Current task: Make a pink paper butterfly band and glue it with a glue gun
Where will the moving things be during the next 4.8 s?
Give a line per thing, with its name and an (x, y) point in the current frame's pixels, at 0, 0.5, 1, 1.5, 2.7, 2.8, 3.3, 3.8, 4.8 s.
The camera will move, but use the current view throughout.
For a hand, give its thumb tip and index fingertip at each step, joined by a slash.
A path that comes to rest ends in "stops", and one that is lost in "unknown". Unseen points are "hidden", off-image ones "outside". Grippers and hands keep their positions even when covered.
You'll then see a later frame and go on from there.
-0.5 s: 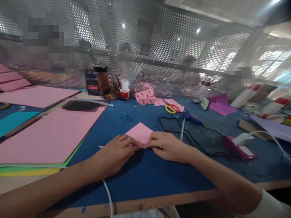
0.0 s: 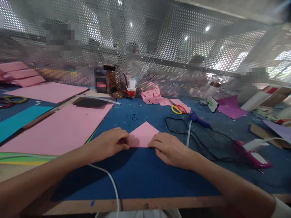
pink paper triangle: (145, 137) (144, 137) (142, 136) (141, 135) (139, 135) (138, 134) (139, 134) (137, 134) (141, 136)
left hand: (129, 145)/(127, 146) (123, 145)/(121, 145) (124, 143)/(120, 145) (123, 143)/(116, 145) (111, 144)/(111, 145) (110, 144)/(110, 145) (107, 144)/(108, 146) (105, 140)/(104, 143) (127, 143)/(127, 143)
right hand: (157, 149)/(149, 149) (152, 153)/(143, 150) (147, 156)/(140, 150) (143, 156)/(134, 149) (135, 154)/(125, 148) (133, 153)/(123, 147) (131, 151)/(117, 146) (131, 149)/(110, 144) (152, 147)/(153, 144)

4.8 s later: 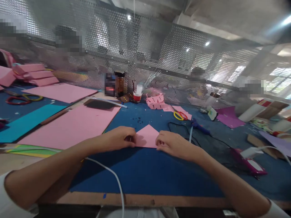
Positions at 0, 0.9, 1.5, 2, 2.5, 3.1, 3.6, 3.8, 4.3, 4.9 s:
left hand: (135, 143)/(135, 144) (135, 145)/(135, 147) (137, 146)/(135, 148) (138, 148)/(136, 149) (138, 149)/(136, 149) (135, 147)/(131, 148) (133, 146)/(129, 148) (132, 146)/(128, 147) (125, 147)/(123, 148) (123, 147)/(120, 147)
right hand: (158, 148)/(158, 146) (158, 148)/(160, 150) (160, 149)/(160, 150) (161, 151)/(160, 152) (161, 150)/(161, 151) (171, 151)/(167, 153) (174, 151)/(171, 152) (175, 151)/(172, 152) stops

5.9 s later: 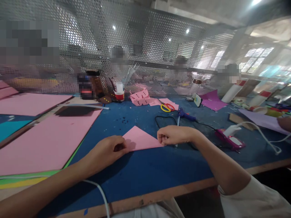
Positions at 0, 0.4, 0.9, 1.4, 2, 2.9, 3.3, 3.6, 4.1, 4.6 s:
left hand: (129, 149)/(125, 151) (130, 149)/(125, 150) (129, 149)/(124, 150) (124, 151)/(119, 152) (109, 154)/(107, 154) (102, 155)/(98, 157) (108, 150)/(103, 150) (129, 151)/(134, 152) (128, 151)/(136, 154) (131, 155)/(136, 156)
right hand: (165, 143)/(162, 144) (166, 144)/(161, 144) (140, 148)/(141, 147) (141, 149)/(143, 147) (142, 149)/(143, 147) (142, 148)/(143, 147) (142, 149)/(143, 147) (141, 149)/(142, 146) (141, 149)/(142, 146) (143, 148)/(145, 146)

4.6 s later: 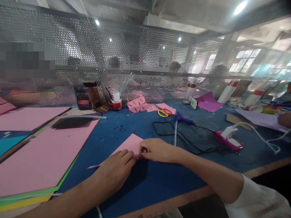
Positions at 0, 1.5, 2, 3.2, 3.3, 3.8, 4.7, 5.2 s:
left hand: (130, 165)/(134, 166) (137, 168)/(144, 159) (138, 167)/(148, 157) stops
right hand: (142, 157)/(143, 155) (155, 155)/(155, 153) (159, 154)/(159, 152) (166, 152)/(165, 151) (167, 152)/(166, 151) (149, 155)/(149, 154) (151, 154)/(148, 154) (156, 154)/(150, 154)

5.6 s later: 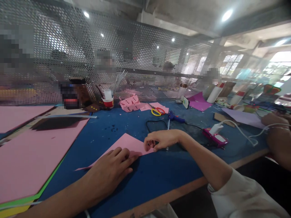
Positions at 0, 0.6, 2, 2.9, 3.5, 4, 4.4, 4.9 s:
left hand: (131, 167)/(140, 157) (131, 166)/(141, 156) (126, 164)/(134, 161) (109, 162)/(109, 163) (97, 165)/(96, 167) (83, 169)/(84, 171) (108, 161)/(109, 161) (114, 158)/(110, 161)
right hand: (156, 151)/(148, 151) (155, 146)/(147, 148) (141, 154)/(138, 154) stops

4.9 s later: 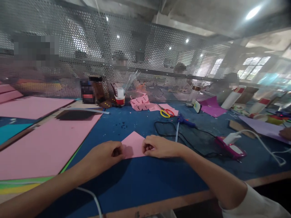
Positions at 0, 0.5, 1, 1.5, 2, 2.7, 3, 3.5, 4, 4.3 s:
left hand: (122, 154)/(118, 156) (122, 154)/(119, 155) (120, 157)/(117, 156) (111, 160)/(107, 159) (102, 161)/(101, 161) (104, 159)/(101, 158) (120, 156)/(115, 156) (117, 157)/(116, 156) (116, 158)/(114, 157) (114, 160)/(110, 158)
right hand: (148, 154)/(144, 154) (133, 153)/(134, 152) (129, 156)/(131, 152) stops

